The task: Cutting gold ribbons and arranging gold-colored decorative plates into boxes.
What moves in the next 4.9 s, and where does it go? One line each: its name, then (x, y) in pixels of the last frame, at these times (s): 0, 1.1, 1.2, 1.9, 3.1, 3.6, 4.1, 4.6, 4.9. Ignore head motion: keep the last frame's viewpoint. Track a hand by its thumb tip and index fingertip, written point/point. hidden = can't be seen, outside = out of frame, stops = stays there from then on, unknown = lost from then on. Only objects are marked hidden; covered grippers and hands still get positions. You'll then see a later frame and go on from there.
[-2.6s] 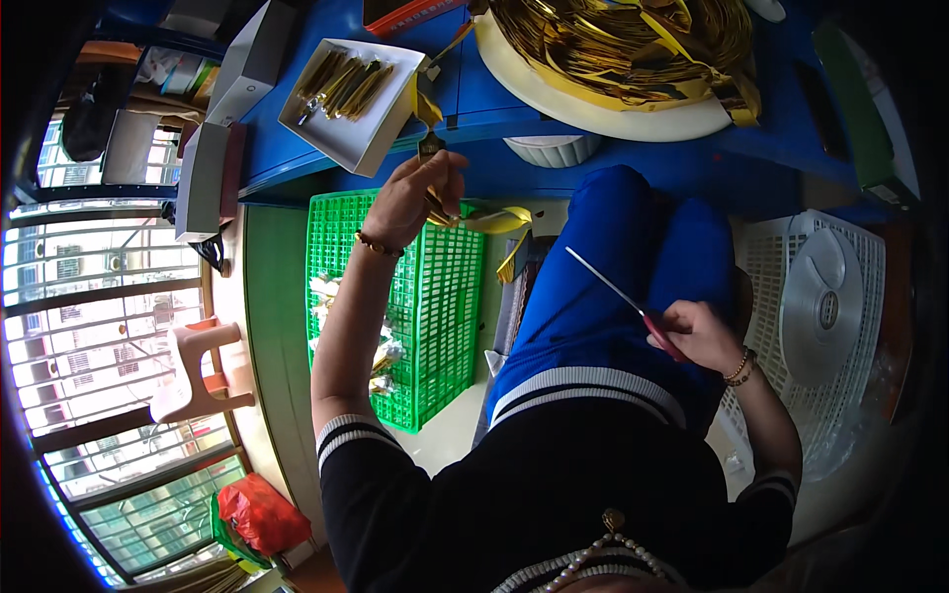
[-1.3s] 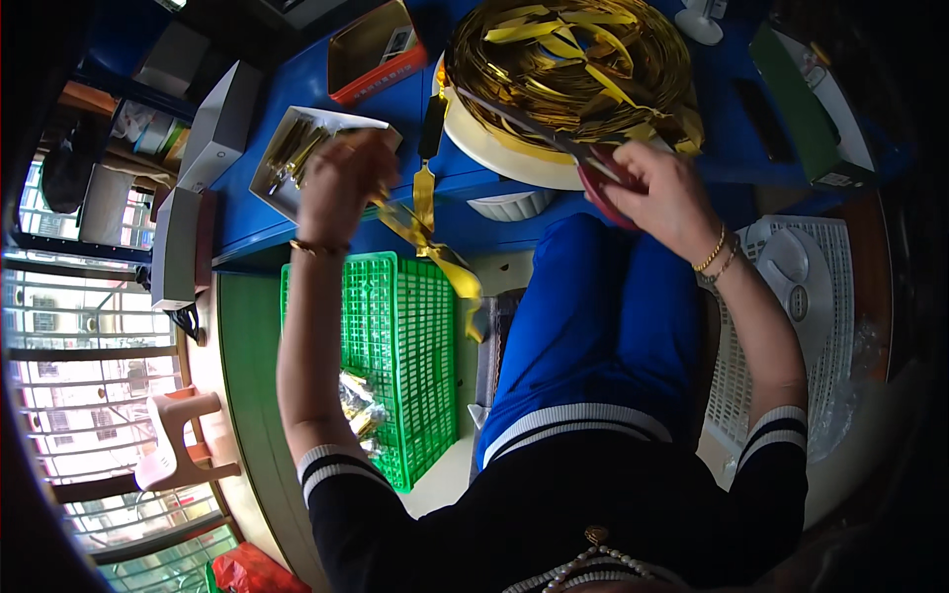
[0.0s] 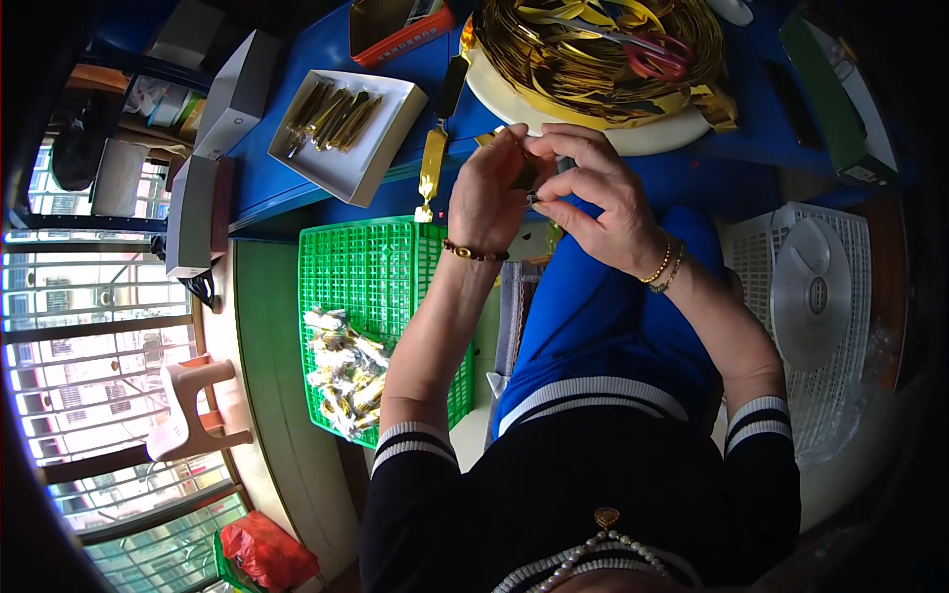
gold ribbon strip: (522, 166) (468, 125) (466, 128) (550, 169) (452, 141) (558, 178) (471, 125) (449, 137) (513, 142)
left hand: (498, 132)/(525, 127) (435, 11)/(482, 33) (418, 2)/(466, 22) (508, 128)/(562, 146) (403, 67)/(431, 86) (546, 138)/(589, 171) (463, 74)/(504, 98) (386, 60)/(416, 74) (493, 93)/(528, 122)
right hand: (546, 201)/(555, 195) (525, 240)/(522, 194) (522, 241)/(520, 202) (575, 156)/(575, 152) (538, 244)/(546, 234) (555, 134)/(548, 124) (546, 250)/(534, 199) (549, 259)/(555, 252) (563, 171)/(550, 155)

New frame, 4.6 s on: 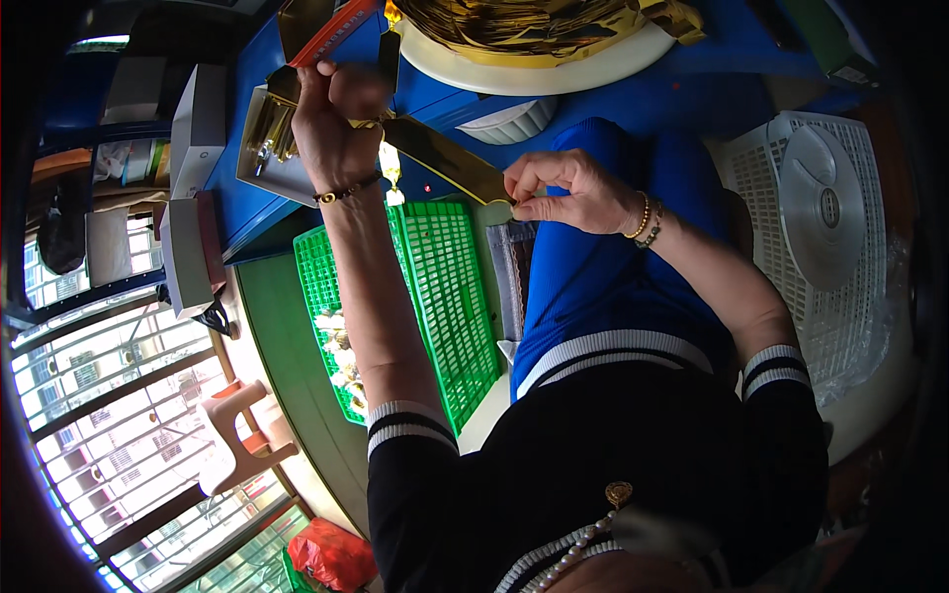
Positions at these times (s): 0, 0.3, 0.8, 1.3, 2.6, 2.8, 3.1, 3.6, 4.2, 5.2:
gold ribbon strip: (378, 122) (446, 107) (501, 119) (498, 118) (548, 169) (560, 173) (554, 181) (555, 211) (558, 190) (529, 162)
left hand: (298, 65)/(327, 69) (416, 61)/(465, 80) (538, 115)/(545, 123) (510, 96)/(534, 115) (561, 158)/(575, 192) (585, 175)/(597, 201) (559, 173)/(571, 179) (553, 171)/(569, 178) (563, 174)/(570, 174) (534, 161)/(546, 172)
right hand: (519, 220)/(525, 210) (500, 125)/(482, 111) (500, 87)/(487, 71) (503, 89)/(507, 39) (547, 138)/(538, 128) (548, 150)/(539, 145) (542, 161)/(538, 131) (549, 177)/(545, 167) (561, 157)/(556, 145) (557, 153)/(565, 148)

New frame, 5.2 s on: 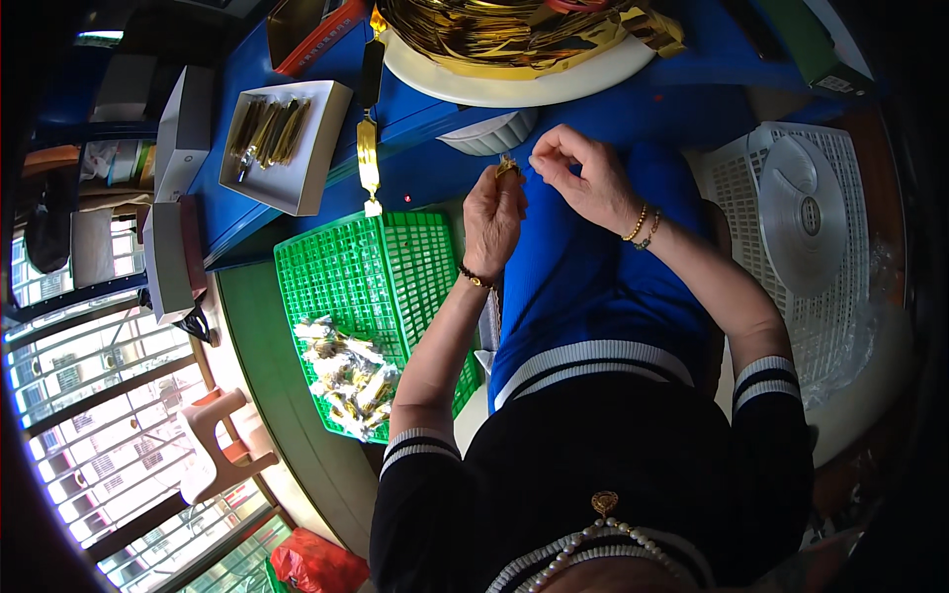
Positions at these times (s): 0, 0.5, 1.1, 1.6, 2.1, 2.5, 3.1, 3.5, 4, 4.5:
gold ribbon strip: (507, 172) (514, 183) (523, 199) (512, 192) (493, 187) (512, 178) (508, 178) (477, 145) (485, 168) (489, 174)
left hand: (512, 171)/(524, 182) (543, 198)/(518, 158) (532, 181)/(545, 184) (504, 165)/(522, 166) (477, 156)/(493, 153) (491, 153)/(508, 143) (462, 150)/(475, 142) (329, 119)/(326, 117) (324, 154)/(318, 153) (316, 156)/(314, 154)
right hand: (534, 164)/(542, 159) (521, 162)/(529, 156) (533, 178)/(536, 152) (524, 186)/(530, 152) (524, 217)/(522, 225) (525, 185)/(532, 203) (516, 200)/(523, 186) (501, 164)/(513, 164) (510, 190)/(522, 188) (515, 195)/(526, 193)

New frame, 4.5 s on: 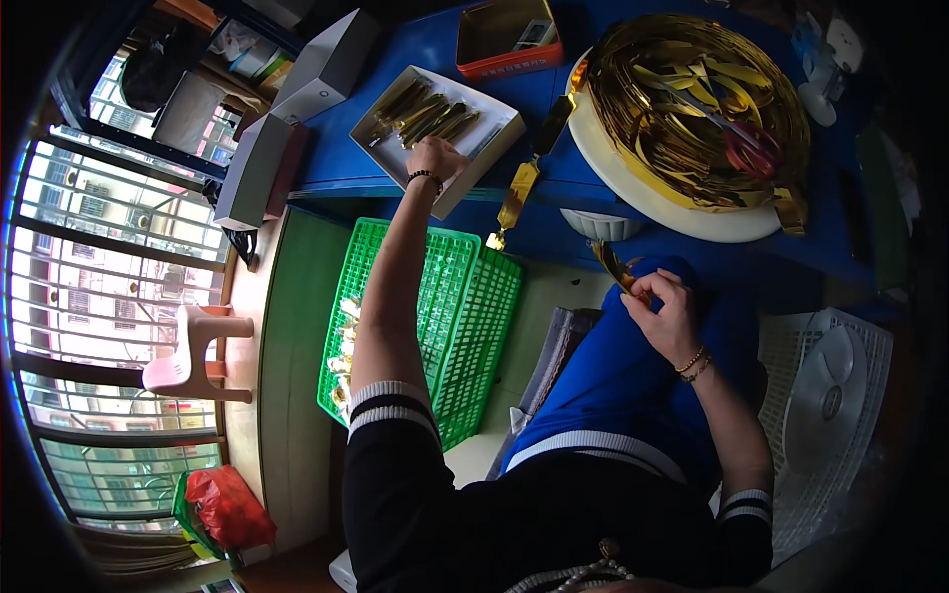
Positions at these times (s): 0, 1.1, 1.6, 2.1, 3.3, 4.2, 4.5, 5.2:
gold ribbon strip: (617, 268) (640, 322) (671, 326) (665, 327) (666, 317) (651, 317) (648, 314) (631, 292)
small clear plastic bag: hidden (614, 339) (615, 296) (616, 276) (610, 271) (624, 288) (621, 273) (600, 246)
left hand: (458, 164)/(456, 161) (618, 322)/(619, 329) (607, 299)/(611, 303) (613, 270)/(615, 281) (603, 269)/(608, 278) (634, 290)/(626, 294) (633, 292)/(628, 293) (617, 240)/(632, 249)
right hand: (629, 297)/(639, 300) (654, 334)/(660, 333) (683, 352)/(692, 352) (680, 353)/(688, 355) (681, 340)/(688, 342) (669, 339)/(675, 341) (662, 336)/(668, 336) (644, 336)/(662, 302)

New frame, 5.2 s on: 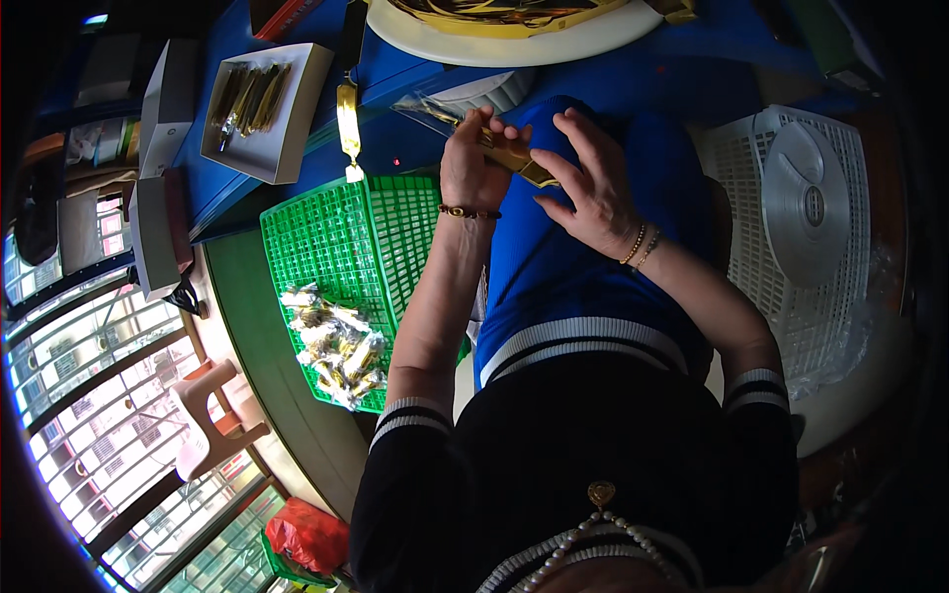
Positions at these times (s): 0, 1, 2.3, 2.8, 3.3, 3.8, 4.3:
red-handled scissors: hidden outside outside outside (591, 87) (502, 244) (479, 320)
gold ribbon strip: (512, 154) (492, 150) hidden hidden hidden hidden hidden
gold ribbon strip: (347, 83) (347, 83) (350, 69) (319, 5) (243, 155) (510, 253) (484, 169)
small clear plastic bag: (452, 123) (480, 142) hidden hidden hidden hidden hidden
left hand: (471, 108)/(490, 109) (499, 135)/(529, 135) (356, 21)/(336, 19) outside (129, 292)/(120, 252) (330, 248)/(343, 250) (442, 98)/(516, 119)
right hand: (546, 196)/(539, 150) (538, 175)/(526, 165) outside outside (625, 125)/(644, 103) (569, 263)/(580, 237) (524, 320)/(530, 296)

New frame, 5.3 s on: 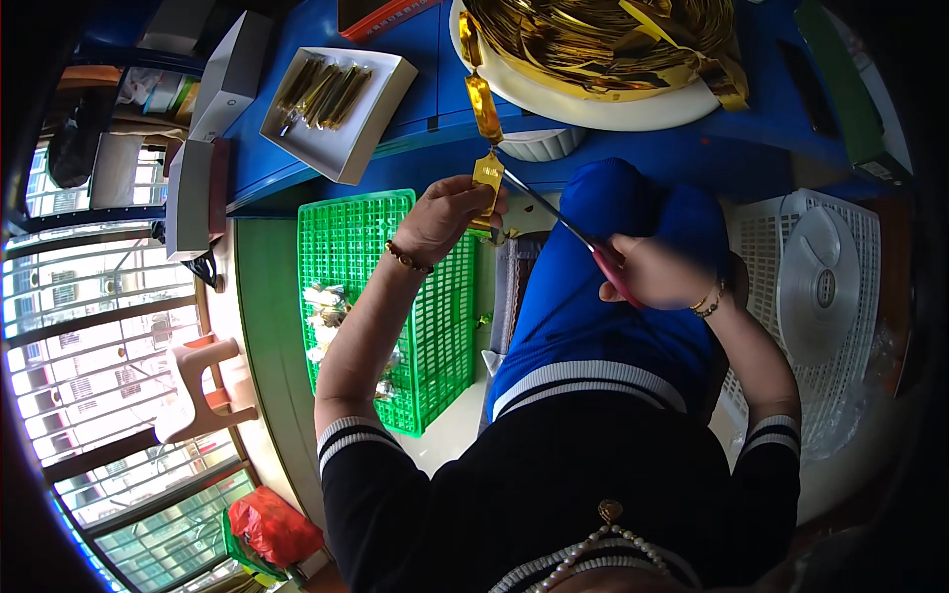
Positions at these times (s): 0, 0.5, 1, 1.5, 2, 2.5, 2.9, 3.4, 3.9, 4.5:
red-handled scissors: (587, 242) (575, 226) (628, 20) (639, 20) stops
gold ribbon strip: (486, 200) (497, 208) (459, 166) (485, 119) (517, 147) (549, 131) (510, 119) (426, 90) (530, 139) (556, 160)
left hand: (489, 191)/(504, 193) (501, 185)/(515, 195) (435, 90)/(447, 82) (456, 66)/(487, 53) (489, 104)/(516, 100) (559, 208)/(594, 135) (523, 68)/(554, 106) outside (474, 75)/(556, 80) (577, 154)/(589, 165)
right hand: (613, 240)/(604, 264) (587, 276)/(608, 254) (650, 49)/(666, 37) (529, 188)/(532, 122) (523, 179)/(529, 167) (562, 144)/(568, 138) (558, 192)/(540, 93) (521, 217)/(522, 207) (544, 143)/(548, 130) (562, 138)/(564, 117)

